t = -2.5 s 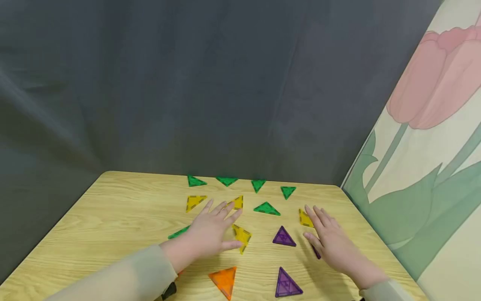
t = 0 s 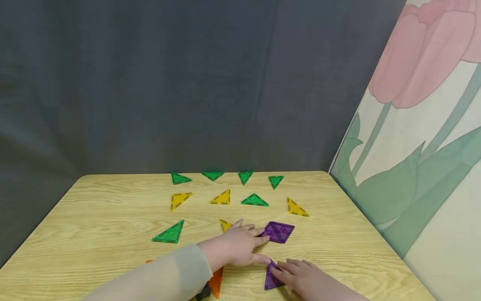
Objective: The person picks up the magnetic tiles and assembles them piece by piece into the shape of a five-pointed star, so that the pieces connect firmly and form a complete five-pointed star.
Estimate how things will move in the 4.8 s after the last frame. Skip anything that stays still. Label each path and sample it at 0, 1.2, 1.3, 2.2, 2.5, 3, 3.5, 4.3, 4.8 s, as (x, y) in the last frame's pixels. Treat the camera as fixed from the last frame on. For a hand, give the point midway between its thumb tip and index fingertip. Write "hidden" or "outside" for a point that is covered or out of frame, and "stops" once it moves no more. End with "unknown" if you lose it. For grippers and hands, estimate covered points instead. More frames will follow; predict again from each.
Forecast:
purple triangle tile: (273, 278) (289, 239) stops
orange triangle tile: (216, 282) (216, 282) (216, 282) (216, 276) (218, 276) (247, 282) (264, 262) (264, 251) (263, 250)
right hand: (281, 285) (296, 256) stops

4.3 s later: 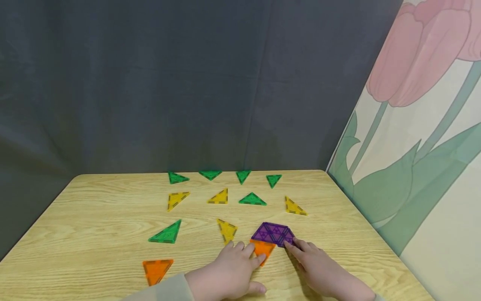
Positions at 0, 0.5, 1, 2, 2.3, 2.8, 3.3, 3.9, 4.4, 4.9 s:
orange triangle tile: (156, 270) (156, 270) (160, 270) (271, 297) (292, 283) (292, 256) (291, 258) (287, 253) stops
left hand: (274, 273) (218, 272) (180, 300) outside outside (308, 286) (298, 286) (185, 252) (166, 249) (182, 243)
right hand: (294, 254) (295, 255) (295, 255) (301, 251) (304, 245) (304, 250) (302, 252) (298, 254) (288, 241) (240, 240)

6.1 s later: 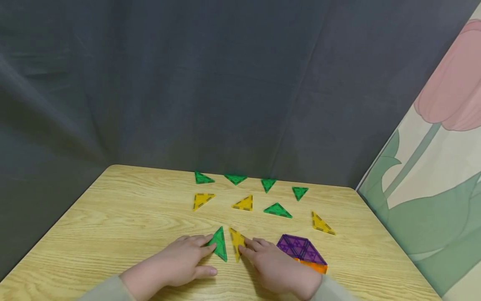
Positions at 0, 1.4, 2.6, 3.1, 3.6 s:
yellow triangle tile: (201, 200) (205, 199) (210, 199) (213, 201) hidden
yellow triangle tile: (246, 204) (245, 204) (225, 206) (221, 207) hidden
left hand: (223, 260) (203, 207) (209, 208) (214, 210) unknown
right hand: (250, 258) (257, 210) (236, 214) (233, 215) unknown

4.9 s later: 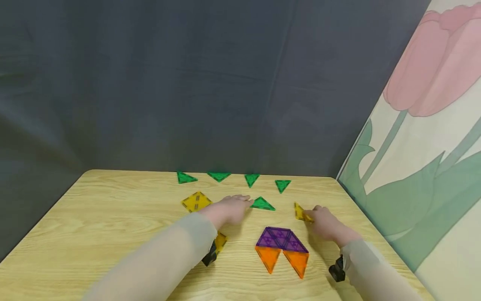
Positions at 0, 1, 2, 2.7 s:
yellow triangle tile: hidden (276, 210) (267, 205) (268, 208)

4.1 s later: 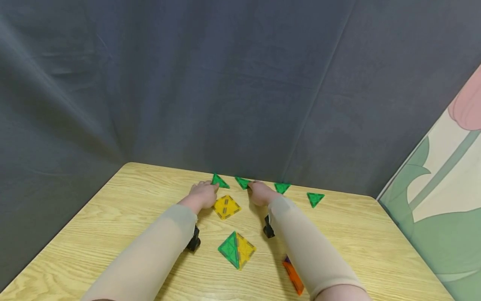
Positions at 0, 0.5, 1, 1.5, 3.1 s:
green triangle tile: hidden hidden (219, 182) (220, 182) (230, 185)

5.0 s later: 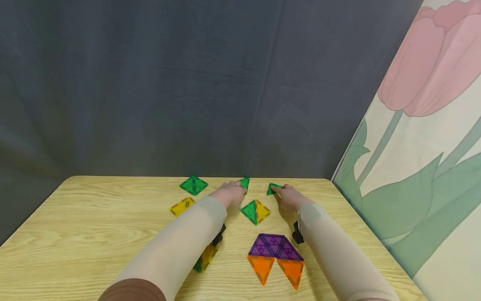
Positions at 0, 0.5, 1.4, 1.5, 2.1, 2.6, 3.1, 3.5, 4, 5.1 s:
purple triangle tile: (259, 248) (259, 248) (259, 248) (259, 248) (259, 248) (262, 247) (243, 267) (236, 276) (234, 278) (233, 280)
purple triangle tile: (273, 242) (273, 242) (273, 242) (273, 242) (273, 242) (274, 242) (257, 259) (249, 267) stops
purple triangle tile: (289, 252) (289, 252) (289, 252) (289, 252) (289, 252) (286, 250) (270, 268) (263, 275) (266, 276) (265, 279)
orange triangle tile: (262, 267) (262, 267) (262, 267) (262, 267) (262, 267) (263, 267) (245, 291) (238, 300) outside outside
orange triangle tile: (292, 271) (292, 271) (292, 271) (292, 271) (292, 271) (292, 270) (277, 291) (270, 298) (270, 300) outside
green triangle tile: (274, 189) (270, 190) (252, 186) stops
left hand: (249, 194) (246, 194) (246, 196) (245, 196) (260, 205) unknown
right hand: (281, 192) (283, 193) (264, 193) (263, 193) (279, 202) (303, 261) (287, 288) (280, 292) (301, 280) (295, 282)

